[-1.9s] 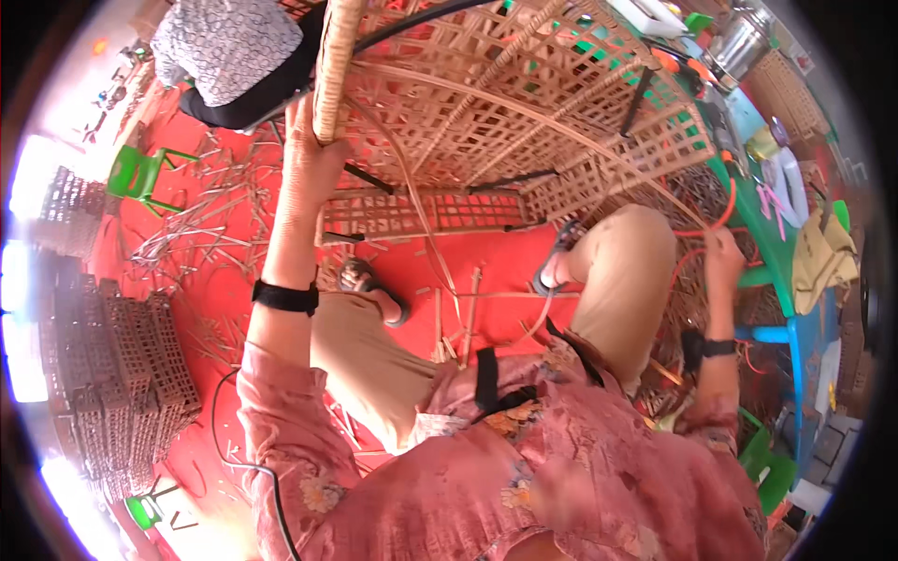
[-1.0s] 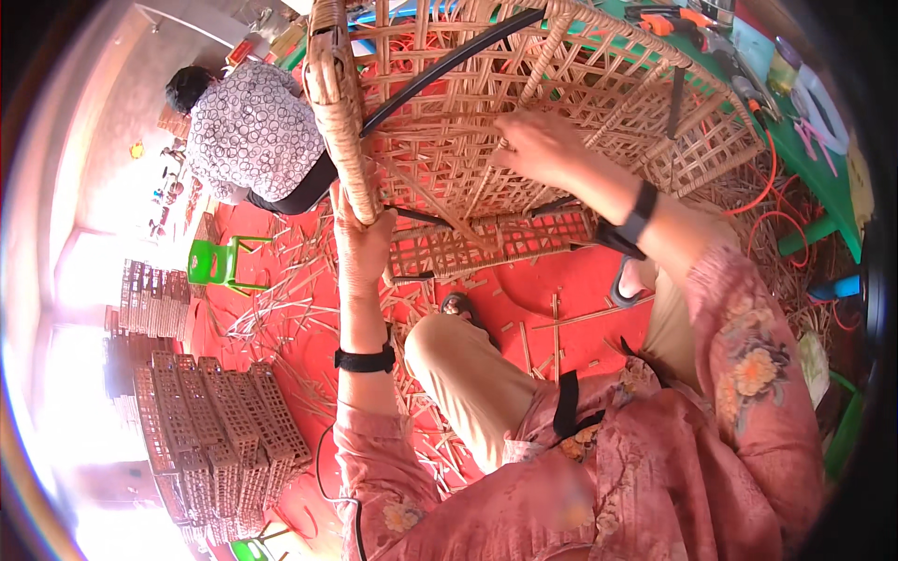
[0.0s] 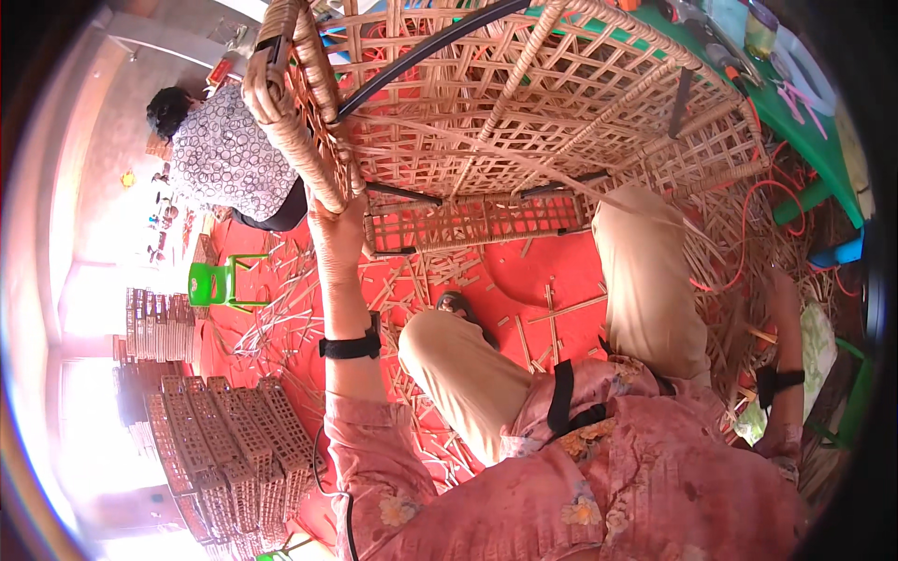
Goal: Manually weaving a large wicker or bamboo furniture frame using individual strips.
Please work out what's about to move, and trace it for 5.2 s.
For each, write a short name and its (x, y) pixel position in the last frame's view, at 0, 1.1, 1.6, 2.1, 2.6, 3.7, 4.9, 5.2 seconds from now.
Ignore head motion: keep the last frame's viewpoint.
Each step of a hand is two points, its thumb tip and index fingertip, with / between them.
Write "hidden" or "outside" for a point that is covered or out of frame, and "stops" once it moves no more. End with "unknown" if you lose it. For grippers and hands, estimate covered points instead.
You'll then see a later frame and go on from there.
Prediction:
large woven wicker furniture frame: (491, 123) (506, 118) (523, 122) (426, 184) (446, 179) (496, 140) (487, 143) (487, 142)
long tan weaving strip: (561, 175) (476, 106) (470, 105) (421, 137) (500, 123) (518, 84) (495, 87) (486, 102)
left hand: (364, 194)/(343, 157) (366, 208)/(349, 178) (362, 199)/(336, 160) (339, 164)/(332, 117) (439, 101)/(436, 62) (455, 56)/(468, 29) (455, 48)/(451, 29) (460, 40)/(455, 23)
right hand: (773, 286)/(772, 268) (529, 133)/(530, 128) (526, 127)/(521, 117) (440, 156)/(439, 143) (514, 141)/(516, 145) (535, 110)/(548, 121) (498, 111)/(503, 119) (493, 114)/(498, 119)

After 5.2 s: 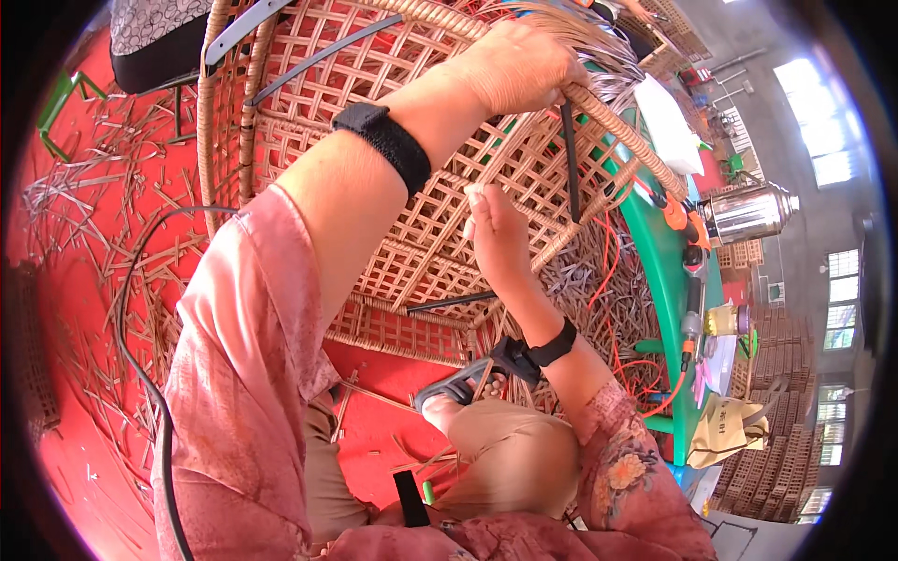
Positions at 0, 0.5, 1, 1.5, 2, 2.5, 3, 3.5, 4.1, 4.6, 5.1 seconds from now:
long tan weaving strip: (484, 171) (506, 167) (545, 187) (576, 131) (485, 174) (477, 266) (477, 283) (478, 265) (488, 264) (475, 277) (491, 293)
left hand: (559, 97)/(579, 79) (544, 106)/(574, 92) (537, 112)/(563, 92) (527, 95)/(550, 79) (557, 140)/(529, 134) (547, 135)/(536, 139) (549, 144)/(540, 140) (542, 119)/(527, 122) (523, 105)/(507, 107) (517, 115)/(496, 116) (537, 129)/(539, 116)
right hand: (479, 195)/(473, 200) (489, 197)/(483, 200) (543, 229)/(530, 220) (576, 148)/(567, 172) (473, 204)/(467, 199) (551, 129)/(550, 113) (557, 118)/(543, 112) (549, 117)/(545, 119) (553, 120)/(549, 113) (552, 108)/(548, 115) (553, 109)/(546, 106)

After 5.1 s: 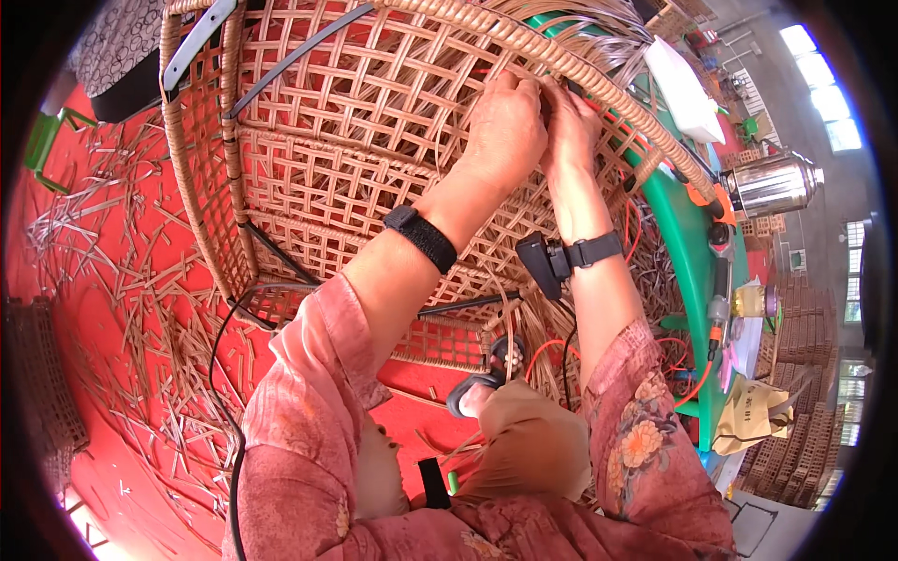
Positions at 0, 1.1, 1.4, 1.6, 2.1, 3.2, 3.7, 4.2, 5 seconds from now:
long tan weaving strip: (498, 288) (521, 311) (509, 316) (508, 321) (508, 334) (512, 338) (523, 121) (509, 129) (533, 223)
left hand: (534, 103)/(536, 88) (546, 88)/(525, 82) (542, 87)/(526, 79) (541, 88)/(526, 81) (543, 85)/(519, 89) (542, 80)/(519, 82) (542, 84)/(542, 72) (532, 74)/(533, 69) (530, 87)/(525, 78)
right hand: (551, 78)/(542, 75) (547, 110)/(545, 92) (548, 108)/(544, 88) (554, 110)/(544, 93) (538, 114)/(522, 106) (526, 113)/(515, 101) (537, 114)/(533, 98) (550, 103)/(547, 111) (556, 357)/(562, 345)

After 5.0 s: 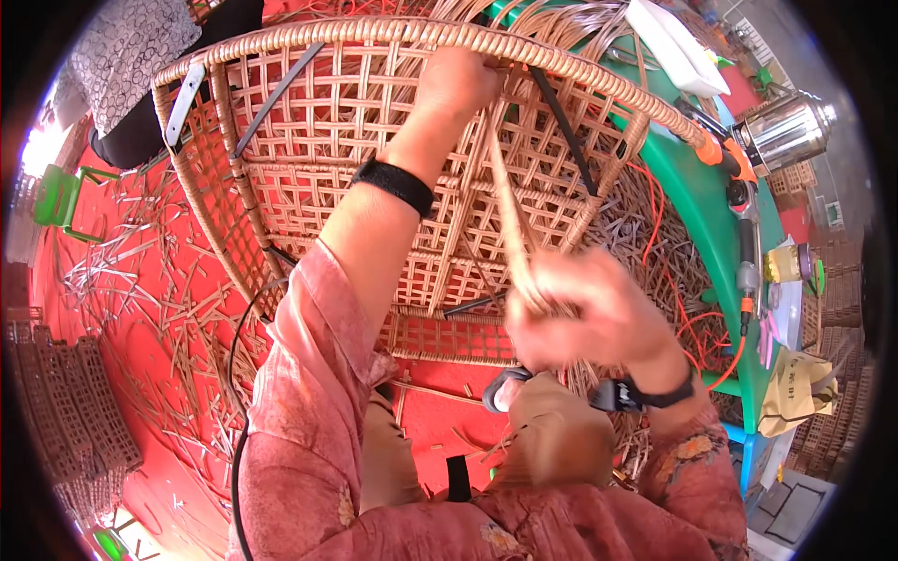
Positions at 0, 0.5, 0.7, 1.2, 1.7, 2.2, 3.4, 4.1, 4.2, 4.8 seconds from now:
long tan weaving strip: (508, 210) (535, 234) (503, 249) (488, 232) (471, 253) (483, 257) (517, 253) (447, 278) (443, 279) (457, 282)
left hand: (497, 74)/(492, 65) (493, 69)/(490, 62) (489, 72)/(487, 66) (487, 72)/(491, 77) (492, 82)/(464, 81) (492, 88)/(471, 89) (477, 84)/(476, 75) (480, 79)/(487, 80) (480, 78)/(484, 82) (500, 98)/(473, 107)
right hand: (518, 347)/(533, 333) (629, 459)/(614, 465) (622, 415)/(622, 409) (495, 84)/(484, 80) (504, 101)/(485, 72) (521, 98)/(502, 77) (559, 417)/(562, 402) (489, 99)/(491, 84) (487, 97)/(485, 84) (509, 103)/(487, 87)

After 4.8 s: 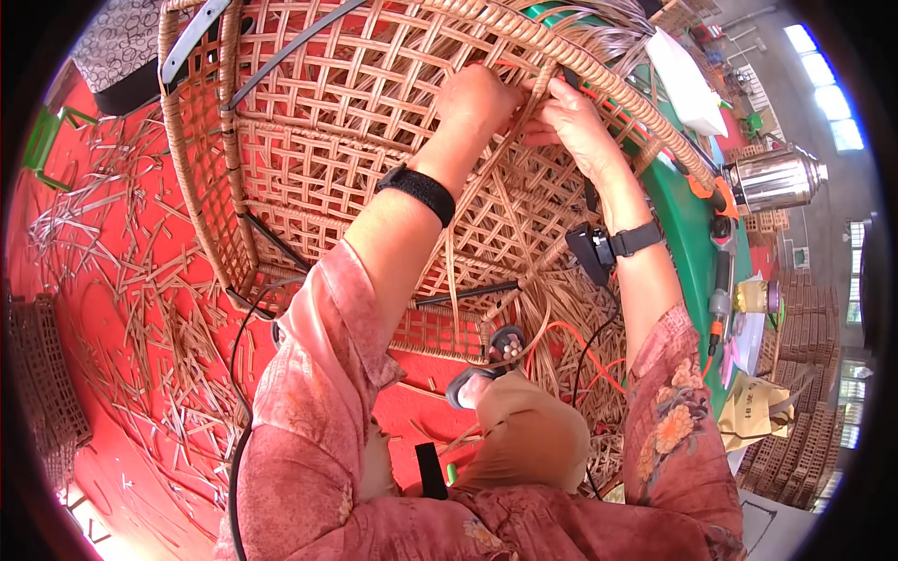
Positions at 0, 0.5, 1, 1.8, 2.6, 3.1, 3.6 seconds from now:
long tan weaving strip: (452, 273) (517, 193) (499, 148) (506, 151) (519, 144) (589, 218) (608, 289)
left hand: (529, 99)/(497, 102) (536, 101)/(508, 98) (512, 87)/(514, 82) (510, 98)/(491, 106) (520, 91)/(509, 88) (489, 114)/(478, 110) (503, 108)/(496, 103)
right hand: (540, 106)/(520, 86) (529, 152)/(544, 156) (538, 104)/(534, 109) (533, 109)/(518, 95) (531, 158)/(538, 161) (639, 301)/(648, 302) (648, 451)/(667, 451)

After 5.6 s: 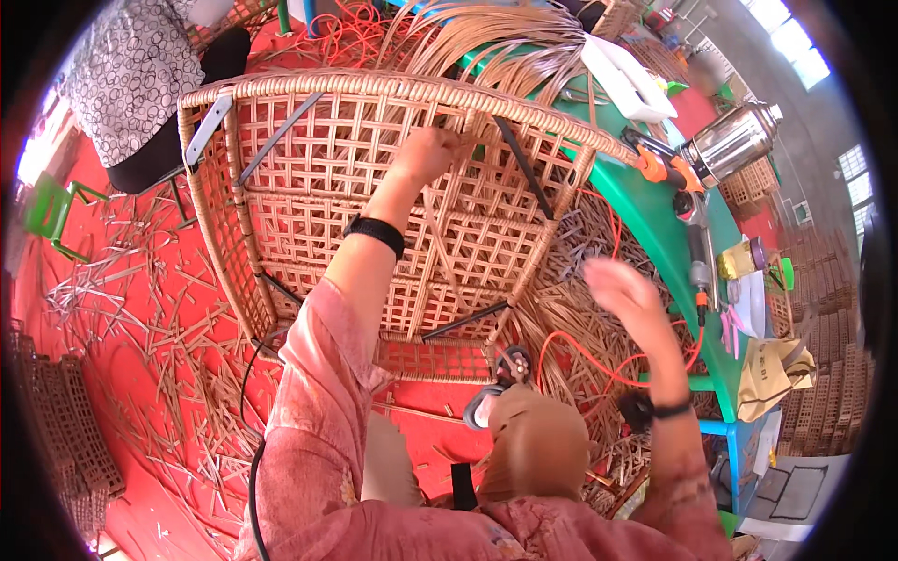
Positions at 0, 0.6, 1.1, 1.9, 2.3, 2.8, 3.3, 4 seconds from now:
long tan weaving strip: (446, 266) (449, 258) (453, 265) (496, 204) (479, 210) (481, 206) (481, 206) (557, 188)
left hand: (458, 152)/(453, 145) (456, 141)/(456, 139) (466, 142)/(446, 148) (476, 152)/(474, 147) (460, 156)/(446, 168) (465, 160)/(447, 166) (480, 171)/(466, 167) (481, 167)/(471, 162)
right hand: (596, 298)/(592, 264) (473, 153)/(464, 135) (478, 155)/(464, 143) (504, 151)/(501, 153) (478, 162)/(467, 149) (480, 168)/(482, 168) (474, 260)/(490, 247) (638, 195)/(639, 189)

